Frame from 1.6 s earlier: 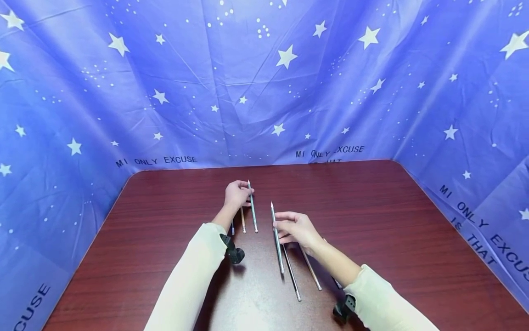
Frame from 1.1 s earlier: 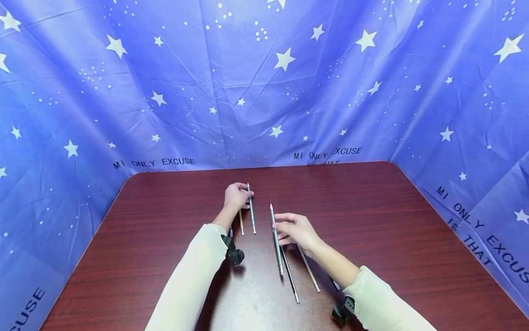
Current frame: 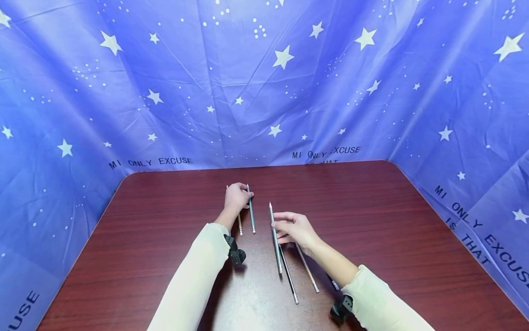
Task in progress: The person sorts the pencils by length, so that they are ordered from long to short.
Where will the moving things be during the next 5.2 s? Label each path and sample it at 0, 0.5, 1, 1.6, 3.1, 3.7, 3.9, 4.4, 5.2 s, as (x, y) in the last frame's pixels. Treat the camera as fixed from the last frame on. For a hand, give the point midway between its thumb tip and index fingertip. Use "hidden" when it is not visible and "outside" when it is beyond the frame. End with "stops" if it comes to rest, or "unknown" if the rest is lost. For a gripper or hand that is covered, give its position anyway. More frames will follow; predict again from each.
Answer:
teal pencil: (275, 238) (276, 235) (276, 232) (276, 225) (269, 205) (264, 205) stops
right hand: (276, 222) (276, 219) (278, 216) (278, 210) (271, 192) (266, 192) (265, 191) (262, 194) (261, 195)

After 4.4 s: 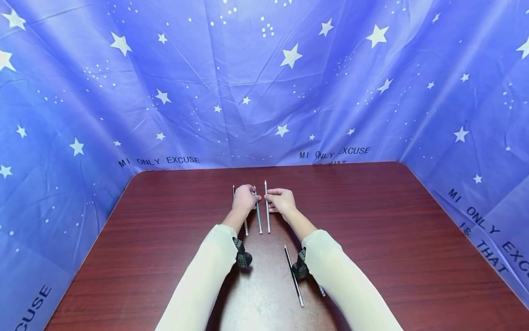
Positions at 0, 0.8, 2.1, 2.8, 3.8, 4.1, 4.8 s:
left hand: (262, 194) (262, 194) (261, 194) (262, 194) (264, 193) (266, 194) (273, 209)
right hand: (269, 195) (267, 195) (266, 196) (267, 198) (278, 196) (284, 198) (300, 213)

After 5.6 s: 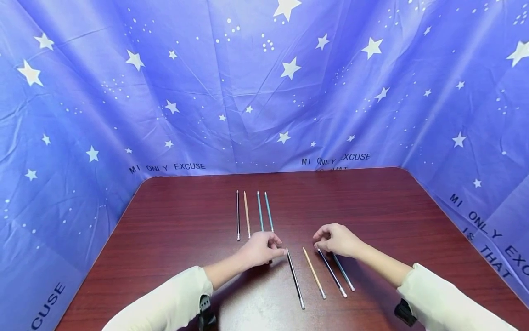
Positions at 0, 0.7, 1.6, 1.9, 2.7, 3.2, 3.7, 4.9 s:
short black pencil: (295, 279) (295, 278) (286, 274) (279, 272) (275, 266) (275, 256) (277, 250) (276, 244)
dark blue pencil: (331, 272) (328, 268) (330, 260) (329, 258) (326, 252) (321, 238) (317, 235) (298, 235)
left hand: (288, 251) (292, 259) (291, 256) (287, 255) (284, 247) (280, 233) (277, 226) (276, 220)
right hand: (319, 245) (322, 253) (322, 256) (322, 257) (324, 249) (318, 235) (312, 226) (300, 226)

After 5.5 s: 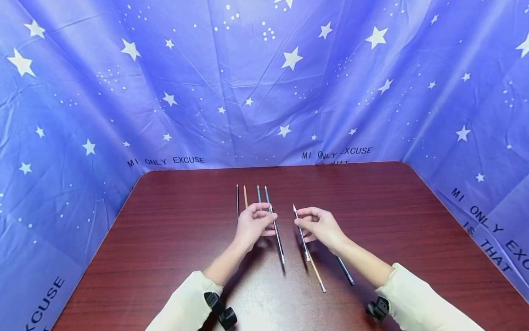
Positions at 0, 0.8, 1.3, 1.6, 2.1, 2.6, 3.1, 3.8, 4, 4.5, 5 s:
short black pencil: (277, 234) (280, 206) (279, 205) (279, 208) (280, 207) (282, 209) (283, 210) stops
dark blue pencil: (301, 233) (306, 229) (306, 229) (307, 229) (307, 229) (308, 229) (308, 228) (310, 224) (310, 222) (309, 215) (310, 211)
left hand: (277, 211) (282, 185) (282, 187) (282, 191) (282, 191) (284, 192) (286, 194) (287, 194) (287, 194) (287, 195) (291, 199)
right hand: (300, 219) (306, 216) (306, 216) (307, 216) (306, 216) (307, 216) (309, 215) (310, 212) (311, 209) (311, 204) (313, 199)

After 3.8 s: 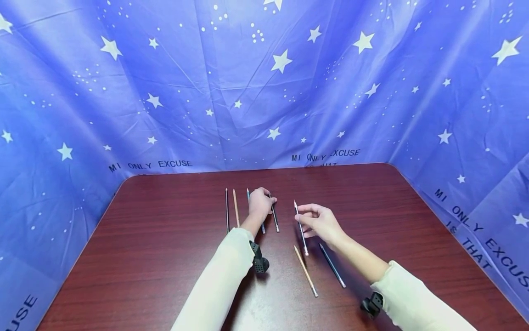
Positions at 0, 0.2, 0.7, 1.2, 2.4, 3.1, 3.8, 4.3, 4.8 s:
dark blue pencil: (301, 228) (301, 226) (300, 219) (301, 215) (295, 205) (291, 208) (288, 211) stops
right hand: (301, 215) (301, 213) (301, 207) (303, 202) (295, 196) (291, 198) (287, 202) stops

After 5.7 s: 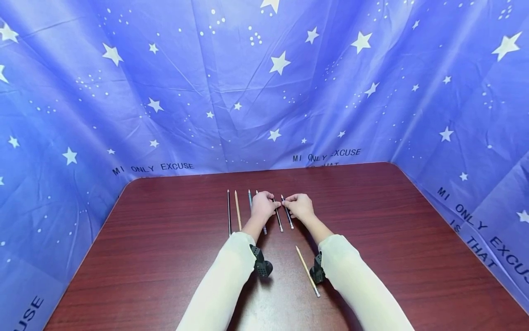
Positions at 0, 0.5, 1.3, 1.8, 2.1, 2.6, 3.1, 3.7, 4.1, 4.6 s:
short orange pencil: (308, 271) (308, 271) (308, 271) (308, 271) (308, 271) (306, 271) (307, 271) (301, 272) (298, 270) (295, 267)
left hand: (281, 202) (284, 201) (294, 229) (297, 254) (301, 259) (302, 257) (307, 258) (306, 256) stops
right hand: (288, 202) (295, 201) (315, 217) (325, 240) (327, 248) (329, 252) stops

